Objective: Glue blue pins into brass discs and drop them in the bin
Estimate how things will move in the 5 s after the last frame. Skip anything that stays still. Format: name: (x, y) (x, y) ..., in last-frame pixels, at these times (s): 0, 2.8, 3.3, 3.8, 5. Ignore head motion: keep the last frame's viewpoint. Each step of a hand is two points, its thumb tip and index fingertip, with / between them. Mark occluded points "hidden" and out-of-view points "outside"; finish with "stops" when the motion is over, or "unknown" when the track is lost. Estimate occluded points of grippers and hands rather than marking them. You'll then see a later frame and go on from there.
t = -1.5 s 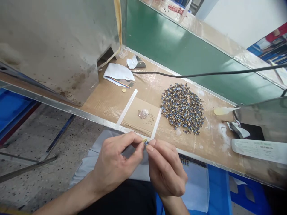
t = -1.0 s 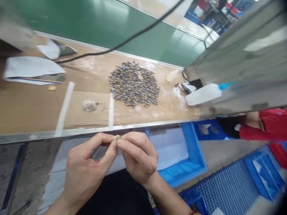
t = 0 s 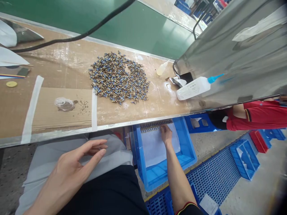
brass disc: hidden outside outside outside (14, 147)
blue pin: hidden (60, 105) (43, 107) (43, 108) (14, 141)
left hand: (106, 150)/(106, 143) outside outside/(3, 154) outside/(6, 149) (12, 148)/(32, 134)
right hand: (160, 125)/(161, 126) (67, 104)/(60, 103) (52, 104)/(41, 106) (53, 104)/(38, 106) (35, 137)/(1, 141)

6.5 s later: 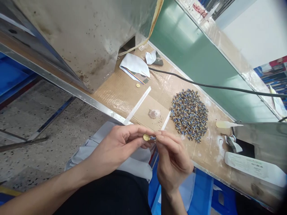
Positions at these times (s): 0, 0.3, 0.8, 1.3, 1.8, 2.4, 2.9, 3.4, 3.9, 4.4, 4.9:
brass disc: (146, 137) (145, 135) (145, 137) (145, 137) (144, 137) (145, 137) (152, 142) (161, 148) (168, 152) (191, 171) (182, 166)
blue pin: (153, 139) (152, 138) (149, 138) (148, 138) (146, 138) (146, 138) (153, 147) (161, 155) (167, 157) hidden hidden
left hand: (148, 139)/(157, 133) (151, 142)/(155, 133) (148, 139)/(159, 130) (148, 140)/(158, 131) (142, 141)/(150, 141) (143, 142)/(154, 131) (152, 145)/(158, 149) (159, 150)/(162, 155) (166, 153)/(158, 153) (162, 163)/(158, 155) (160, 162)/(154, 156)
right hand: (157, 141)/(157, 138) (157, 140)/(157, 138) (154, 140)/(153, 138) (153, 141)/(151, 138) (152, 143)/(148, 139) (152, 143)/(148, 140) (157, 155)/(158, 153) (163, 151)/(165, 151) (176, 161)/(177, 159) (193, 169)/(191, 170) (185, 165)/(184, 166)

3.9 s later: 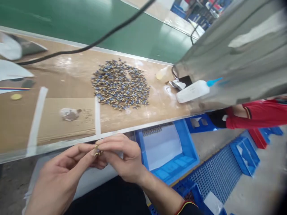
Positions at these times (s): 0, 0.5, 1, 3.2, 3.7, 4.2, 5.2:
brass disc: (96, 147) (168, 128) (164, 129) hidden hidden hidden hidden
left hand: (100, 149)/(100, 152) (114, 155)/(115, 147) (111, 156)/(113, 151) unknown
right hand: (99, 153)/(95, 152) (168, 126)/(168, 128) (164, 127)/(165, 127) unknown

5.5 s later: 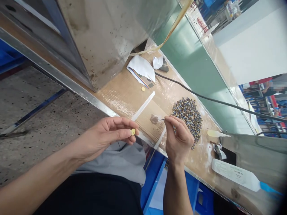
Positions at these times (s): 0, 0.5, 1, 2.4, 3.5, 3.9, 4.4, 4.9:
brass disc: (133, 132) (132, 130) (133, 131) (152, 137) (155, 138) (154, 138) (158, 145) (174, 167)
blue pin: (163, 119) (161, 119) (163, 117) (156, 138) (154, 142) (154, 144) (158, 151) hidden
left hand: (135, 132)/(138, 129) (134, 131)/(137, 128) (135, 131)/(138, 128) (156, 137)/(155, 132) (157, 139)/(161, 139) (153, 140)/(157, 132) (156, 146)/(161, 137) (170, 159)/(163, 145)
right hand: (168, 121)/(165, 119) (167, 121)/(163, 119) (169, 118)/(165, 116) (159, 140)/(160, 138) (152, 151)/(155, 149) (157, 151)/(162, 149) (160, 149)/(162, 149) (175, 169)/(175, 168)

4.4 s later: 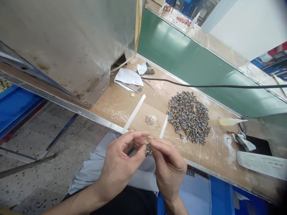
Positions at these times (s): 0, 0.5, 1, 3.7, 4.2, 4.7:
brass disc: (148, 143) (187, 168) (203, 178) hidden hidden hidden
left hand: (148, 145)/(151, 135) (167, 157)/(161, 144) (164, 158)/(159, 148) unknown
right hand: (153, 147)/(150, 146) (171, 166)/(169, 165) (206, 175)/(204, 177) unknown

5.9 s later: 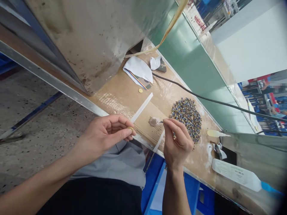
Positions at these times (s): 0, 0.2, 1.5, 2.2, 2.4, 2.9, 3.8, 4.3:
brass disc: (130, 128) (129, 127) (139, 131) (142, 131) (142, 127) (149, 131) (158, 142) (157, 143)
blue pin: (161, 122) (160, 122) (172, 126) (161, 137) (163, 137) (170, 137) (168, 145) (162, 146)
left hand: (134, 130)/(132, 129) (133, 128)/(132, 128) (144, 134)/(145, 128) (149, 133)/(147, 131) (149, 128)/(145, 127) (153, 133)/(151, 131) (163, 147)/(164, 137) (158, 148)/(168, 140)
right hand: (167, 124)/(163, 121) (166, 124)/(162, 121) (175, 130)/(176, 127) (165, 140)/(165, 136) (167, 140)/(168, 136) (174, 140)/(174, 137) (170, 147)/(173, 146) (165, 148)/(169, 148)

